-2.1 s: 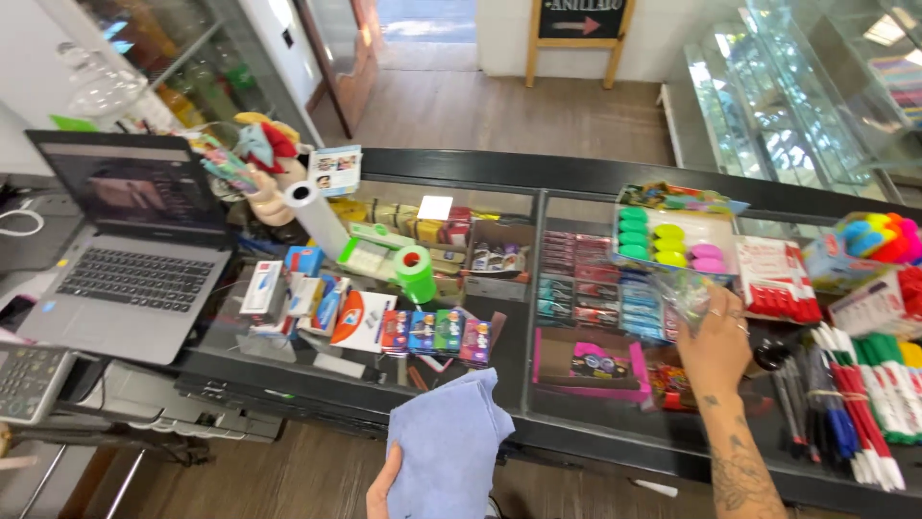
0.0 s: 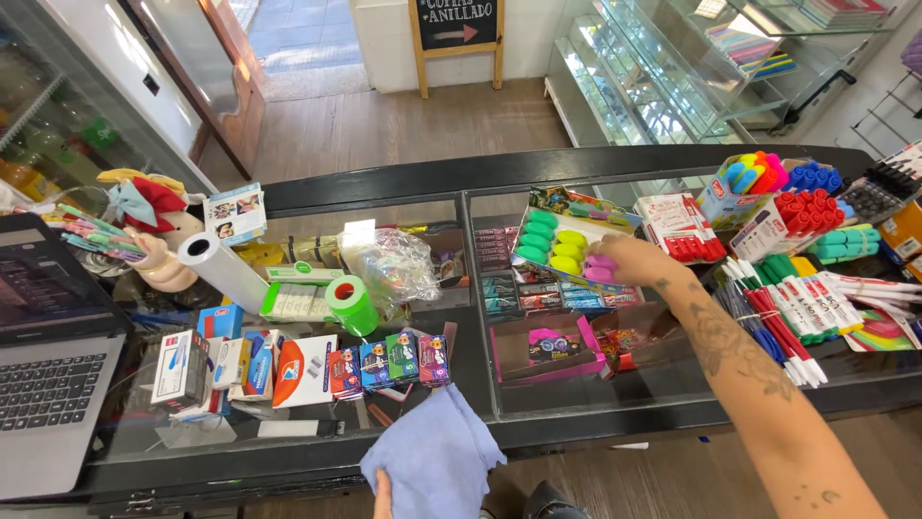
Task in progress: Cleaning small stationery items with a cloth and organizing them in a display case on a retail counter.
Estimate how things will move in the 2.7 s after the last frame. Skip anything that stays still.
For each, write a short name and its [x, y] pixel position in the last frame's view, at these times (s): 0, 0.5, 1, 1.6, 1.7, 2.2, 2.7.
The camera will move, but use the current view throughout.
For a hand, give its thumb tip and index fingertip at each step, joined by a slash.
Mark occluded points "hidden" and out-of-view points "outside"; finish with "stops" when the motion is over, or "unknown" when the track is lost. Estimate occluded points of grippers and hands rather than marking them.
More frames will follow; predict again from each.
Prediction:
light blue cloth: hidden hidden [435, 463] [432, 465] [431, 466] [485, 429] [489, 432]
pink mini stapler: [599, 261] [598, 262] [595, 267] [515, 309] [501, 317] [496, 419] [499, 443]
right hand: [609, 268]/[592, 254] [609, 267]/[588, 259] [620, 282]/[591, 266] [532, 316]/[512, 302] [514, 329]/[503, 314] [492, 438]/[492, 387] [498, 455]/[497, 404]

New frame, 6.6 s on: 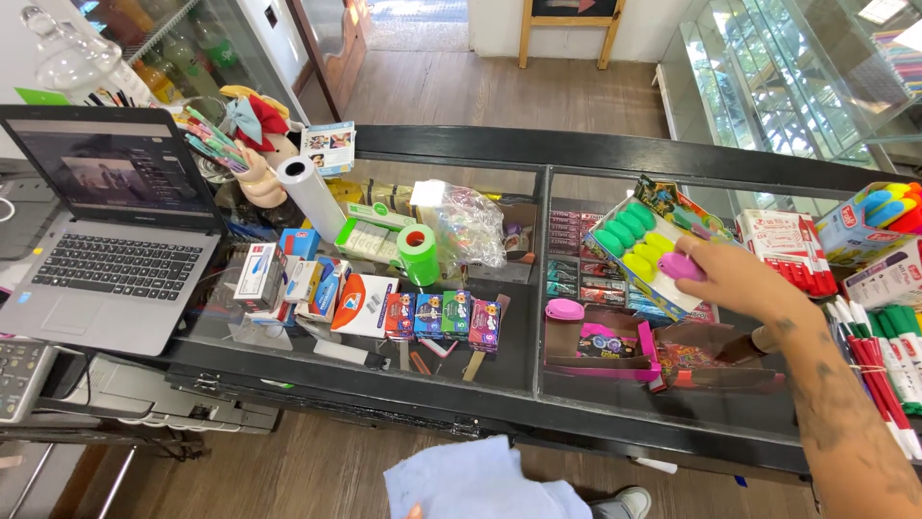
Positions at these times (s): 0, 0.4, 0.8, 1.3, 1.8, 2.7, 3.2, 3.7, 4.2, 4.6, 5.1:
light blue cloth: hidden [436, 456] [502, 395] [462, 380] [512, 392] [502, 459] [492, 463] [519, 425] [363, 428] [390, 441] [378, 442]
pink mini stapler: [681, 267] [663, 327] [545, 396] [567, 405] [546, 424] [515, 453] [500, 453] [556, 404] [610, 358] [551, 340] [551, 342]
right hand: [677, 286]/[680, 269] [672, 345]/[643, 322] [546, 418]/[538, 376] [560, 420]/[565, 386] [532, 448]/[529, 441] [515, 455]/[527, 456] [496, 464]/[506, 448] [510, 463]/[517, 484] [604, 369]/[593, 341] [553, 349]/[558, 330] [669, 279]/[672, 256]

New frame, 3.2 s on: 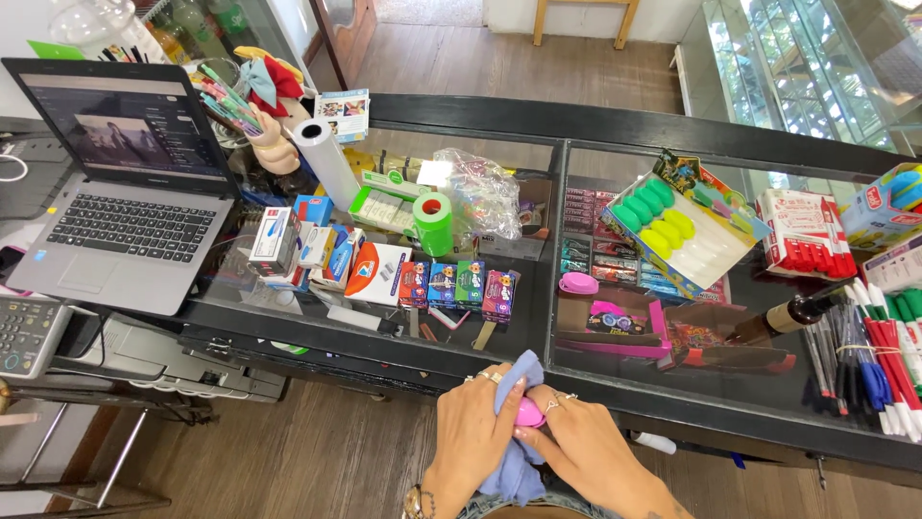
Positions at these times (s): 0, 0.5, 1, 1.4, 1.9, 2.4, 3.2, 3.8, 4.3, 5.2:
light blue cloth: [516, 425] [547, 387] [385, 390] [412, 403] [399, 404] [413, 406] [431, 404] [534, 377] [521, 366] [557, 354]
pink mini stapler: [527, 414] [584, 369] [640, 326] [574, 311] stops
yellow mini stapler: [678, 222] [678, 222] [678, 222] [678, 222] [678, 222] [676, 223] [671, 214] [558, 331] [531, 385] [539, 395]
left hand: [518, 380]/[521, 377] [533, 422]/[552, 389] [329, 399]/[365, 371] [353, 396]/[396, 370] [345, 399]/[384, 375] [362, 392]/[399, 377] [375, 392]/[412, 375] [488, 362]/[546, 344] [467, 359]/[543, 348] [584, 440]/[599, 363]
right hand: [517, 427]/[527, 414] [531, 427]/[537, 448] [628, 340]/[617, 314] [571, 322]/[577, 304] [695, 256]/[699, 232] [682, 243]/[678, 214] [686, 227]/[682, 205] [583, 350]/[569, 315] [536, 403]/[550, 375] [577, 394]/[612, 369]

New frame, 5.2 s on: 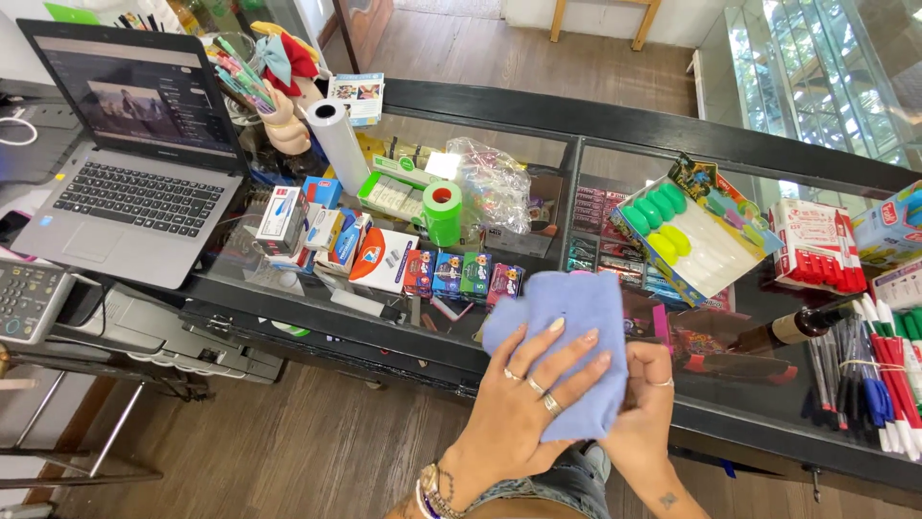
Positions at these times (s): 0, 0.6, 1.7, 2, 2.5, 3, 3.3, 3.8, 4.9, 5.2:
light blue cloth: [565, 346] [529, 397] [442, 414] [448, 407] [459, 408] [465, 416] [489, 419] [550, 429] stops
yellow mini stapler: [542, 386] [545, 393] [575, 334] stops
left hand: [588, 432]/[607, 358] [551, 355]/[521, 383] [418, 357]/[434, 344] [419, 358]/[439, 352] [415, 363]/[440, 367] [425, 371]/[443, 373] [449, 374]/[473, 377] [511, 383]/[523, 383] [512, 397]/[509, 391] [506, 397]/[501, 391]
right hand: [579, 389]/[616, 366] [539, 408]/[575, 378] [576, 349]/[583, 329] [581, 341]/[594, 319] [683, 254]/[683, 231] [679, 241]/[684, 234] [677, 242]/[684, 234] [675, 258]/[670, 233] [668, 260]/[672, 244] [674, 238]/[651, 217]

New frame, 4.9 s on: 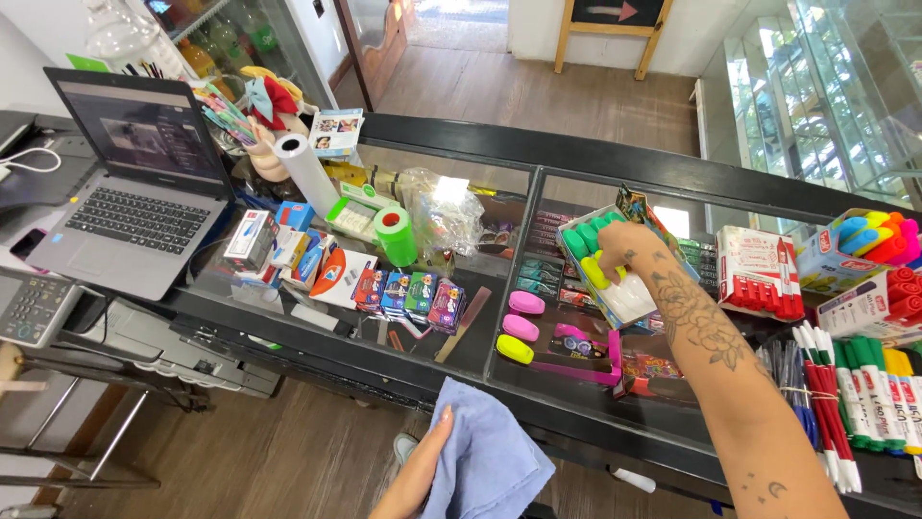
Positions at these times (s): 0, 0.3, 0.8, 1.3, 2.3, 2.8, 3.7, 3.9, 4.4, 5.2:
light blue cloth: [486, 451] [483, 449] [507, 427] [522, 417] [532, 422] [547, 417] [558, 426] [559, 443] [549, 426] [545, 444]
yellow mini stapler: [608, 262] [600, 249] [510, 420] [543, 416] [553, 405] [547, 421] [528, 444] stops
left hand: [447, 412]/[455, 407] [443, 412]/[447, 407] [466, 392]/[517, 388] [509, 422]/[548, 407] [557, 450]/[548, 402] [541, 436]/[553, 400] [524, 435]/[552, 412] [560, 491]/[562, 434] [555, 468]/[579, 454] [526, 445]/[532, 449]
right hand: [616, 284]/[621, 269] [619, 263]/[602, 243] [503, 432]/[523, 407] [540, 429]/[544, 412] [541, 416]/[556, 431] [559, 428]/[563, 407] [529, 460]/[521, 441] unknown

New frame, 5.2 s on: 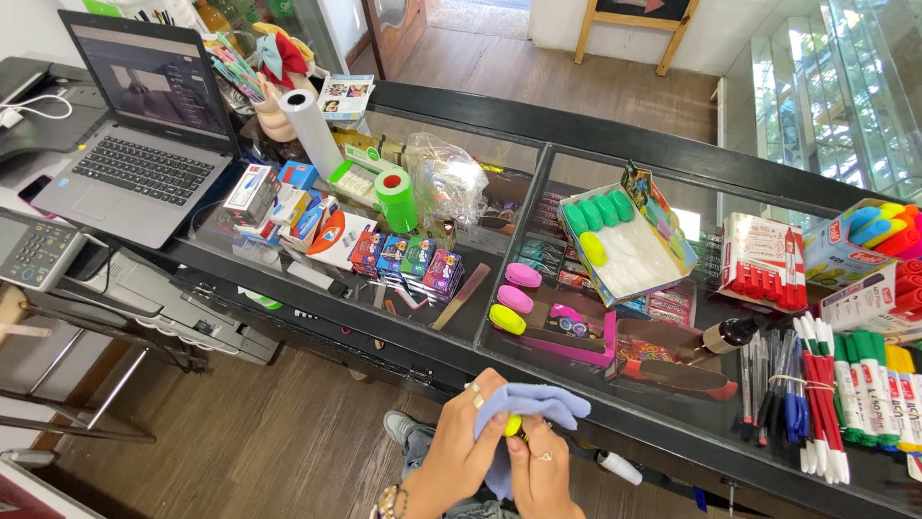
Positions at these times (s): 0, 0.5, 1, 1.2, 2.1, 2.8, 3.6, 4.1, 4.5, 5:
light blue cloth: [524, 411] [495, 434] [489, 424] [494, 424] [464, 412] [476, 419] [479, 415] [478, 395] [471, 398] [534, 389]
yellow mini stapler: [511, 424] [488, 414] [490, 401] [494, 399] [546, 322] stops
yellow mini stapler: [592, 248] [592, 248] [592, 248] [592, 248] [592, 248] [594, 246] [605, 234] [503, 368] [510, 372] hidden
left hand: [505, 408]/[512, 416] [482, 387]/[497, 376] [488, 400]/[488, 380] [492, 401]/[495, 382] [420, 384]/[443, 377] [435, 392]/[458, 386] [431, 386]/[460, 384] [446, 391]/[500, 381] [431, 392]/[484, 382] [546, 461]/[564, 409]
right hand: [517, 439]/[512, 413] [497, 430]/[496, 409] [485, 428]/[495, 381] [485, 427]/[497, 380] [558, 322]/[568, 302] [588, 259]/[603, 248] [595, 245]/[605, 242] [503, 394]/[510, 353] [509, 398]/[517, 357] [550, 406]/[552, 389]

